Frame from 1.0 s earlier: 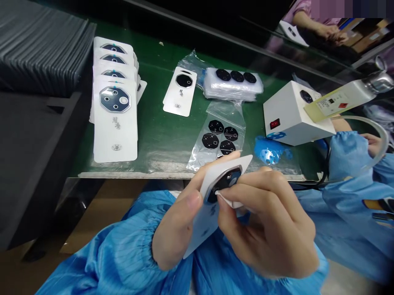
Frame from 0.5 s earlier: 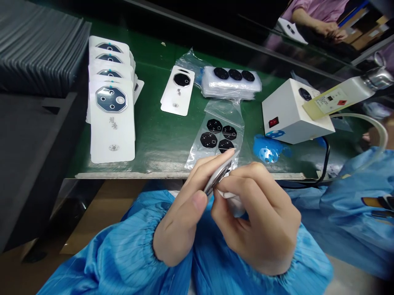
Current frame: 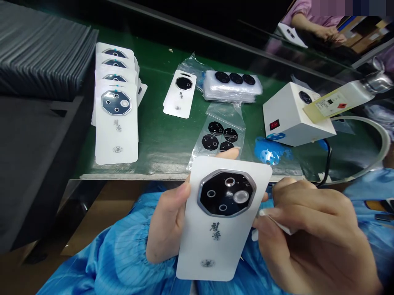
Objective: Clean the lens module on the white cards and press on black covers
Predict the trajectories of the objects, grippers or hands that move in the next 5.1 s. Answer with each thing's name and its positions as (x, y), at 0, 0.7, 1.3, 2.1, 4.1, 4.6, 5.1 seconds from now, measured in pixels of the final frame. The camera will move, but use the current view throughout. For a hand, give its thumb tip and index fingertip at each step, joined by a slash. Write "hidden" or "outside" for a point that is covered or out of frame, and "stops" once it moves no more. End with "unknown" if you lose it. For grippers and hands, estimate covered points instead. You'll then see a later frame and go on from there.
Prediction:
white card with lens module: (219, 221) (170, 196) (199, 203) (214, 210) (216, 214) (217, 216) (196, 204)
white cleaning cloth: (270, 221) (208, 154) (178, 145) stops
black lens cover: hidden hidden (223, 166) hidden hidden hidden (234, 167)
left hand: (191, 178)/(230, 152) (146, 159)/(171, 138) (179, 158)/(203, 144) (191, 165)/(222, 145) (194, 169)/(218, 150) (196, 170)/(220, 157) (180, 161)/(192, 138)
right hand: (252, 215)/(262, 223) (207, 151)/(205, 152) (224, 172)/(228, 160) (230, 169)/(229, 159) (228, 170)/(230, 157) (232, 170)/(229, 159) (233, 174)/(239, 159)

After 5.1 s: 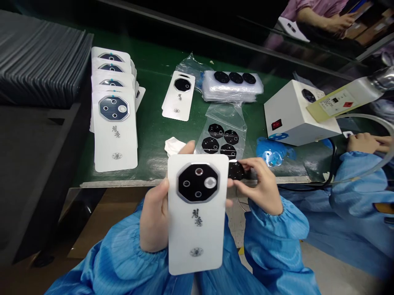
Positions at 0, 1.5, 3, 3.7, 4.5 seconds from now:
white card with lens module: (197, 215) (208, 216) (210, 220) (209, 223) (212, 231)
black lens cover: (236, 170) (217, 189) (217, 192) (217, 200) (219, 203)
left hand: (179, 171)/(192, 144) (210, 189)/(211, 155) (208, 190)/(211, 159) (209, 191)/(211, 170) (216, 213)/(210, 172)
right hand: (235, 177)/(241, 162) (216, 203)/(225, 179) (217, 207)/(224, 181) (217, 217)/(223, 184) (219, 217)/(224, 190)

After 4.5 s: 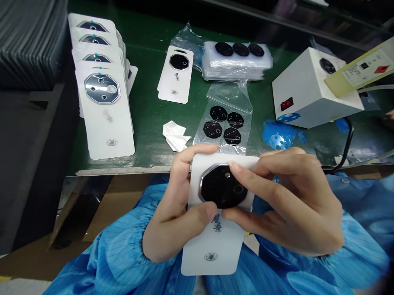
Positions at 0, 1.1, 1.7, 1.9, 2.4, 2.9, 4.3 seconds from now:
white card with lens module: (217, 216) (218, 215) (219, 241) (218, 243) (217, 234) (223, 229) (228, 227)
black lens cover: (224, 187) (221, 180) (224, 189) (224, 189) (223, 186) (227, 178) (231, 179)
left hand: (221, 197)/(212, 151) (223, 187)/(208, 140) (217, 213)/(198, 111) (219, 213)/(239, 152) (218, 206)/(182, 107) (223, 204)/(191, 103) (233, 200)/(197, 97)
right hand: (224, 202)/(230, 171) (225, 195)/(230, 162) (233, 215)/(238, 160) (226, 217)/(239, 159) (226, 208)/(235, 158) (233, 197)/(233, 157) (274, 157)/(250, 168)

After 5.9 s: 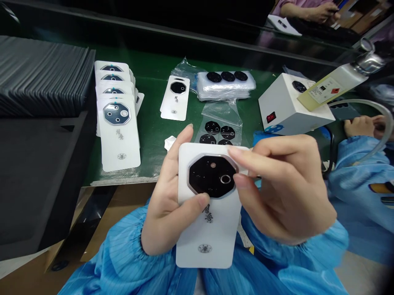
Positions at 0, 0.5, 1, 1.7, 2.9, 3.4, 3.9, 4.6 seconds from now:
white card with lens module: (209, 208) (214, 213) (202, 181) (203, 146) hidden outside (186, 162) (180, 101)
black lens cover: (212, 176) (213, 184) (203, 155) (199, 131) hidden hidden (183, 141) (179, 89)
left hand: (212, 192)/(187, 129) (214, 194)/(194, 141) (202, 167)/(199, 173) (199, 134)/(200, 144) unknown
right hand: (243, 170)/(231, 160) (229, 171)/(239, 183) (224, 144)/(230, 155) (215, 120)/(215, 131) unknown

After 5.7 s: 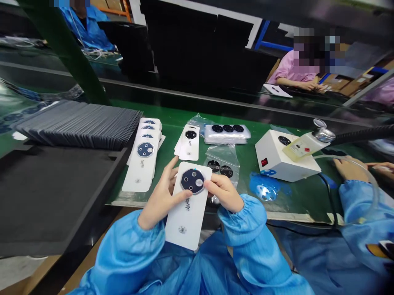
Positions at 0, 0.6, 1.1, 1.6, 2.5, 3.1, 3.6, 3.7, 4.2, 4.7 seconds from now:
white card with lens module: (188, 205) (170, 205) (202, 207) (228, 218) (229, 223) (226, 213) (307, 266) (343, 288) outside (301, 267)
blue protective film: (192, 181) (174, 186) (205, 190) (223, 206) (225, 205) (262, 188) (259, 182) (258, 182) (255, 180) (257, 183)
left hand: (196, 191)/(179, 160) (175, 193)/(167, 169) (208, 197)/(205, 169) (226, 217)/(226, 180) (228, 224)/(228, 186) (228, 210)/(217, 175) (312, 262)/(289, 210) (351, 287)/(331, 233) outside (288, 277)/(279, 218)
right hand: (203, 181)/(198, 191) (189, 170)/(188, 173) (213, 187)/(204, 180) (234, 191)/(236, 195) (236, 199)/(237, 204) (275, 195)/(273, 201) (258, 177)/(261, 176) (259, 177)/(260, 176) (257, 177)/(257, 178) (259, 179)/(258, 181)

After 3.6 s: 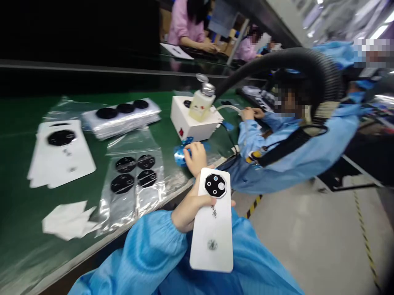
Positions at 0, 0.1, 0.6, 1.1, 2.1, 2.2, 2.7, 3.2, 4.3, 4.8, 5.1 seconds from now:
white cleaning cloth: (69, 220) (69, 220) (69, 220) (69, 220) (69, 220) (69, 220) (69, 219) (107, 193) (158, 159) (156, 170) (154, 165)
white card with lens module: (213, 218) (234, 207) (254, 193) (197, 254) (143, 284) (136, 289) (126, 294) outside (132, 217) (132, 211) (128, 212)
left hand: (223, 202)/(209, 166) (245, 196)/(234, 165) (264, 168)/(267, 166) (202, 243)/(197, 183) (139, 275)/(154, 194) (129, 279)/(144, 194) (115, 285)/(128, 195) outside/(138, 204) (128, 197)/(116, 169) (122, 190)/(126, 171) (121, 187)/(127, 170)
right hand: (183, 149)/(186, 146) (183, 149)/(185, 147) (182, 150)/(183, 150) (183, 151)/(184, 153) (105, 197)/(106, 198) (67, 213)/(71, 212) (59, 236)/(63, 221) (102, 181)/(124, 180) (153, 154)/(156, 153) (146, 166)/(151, 165) (145, 165)/(147, 166)

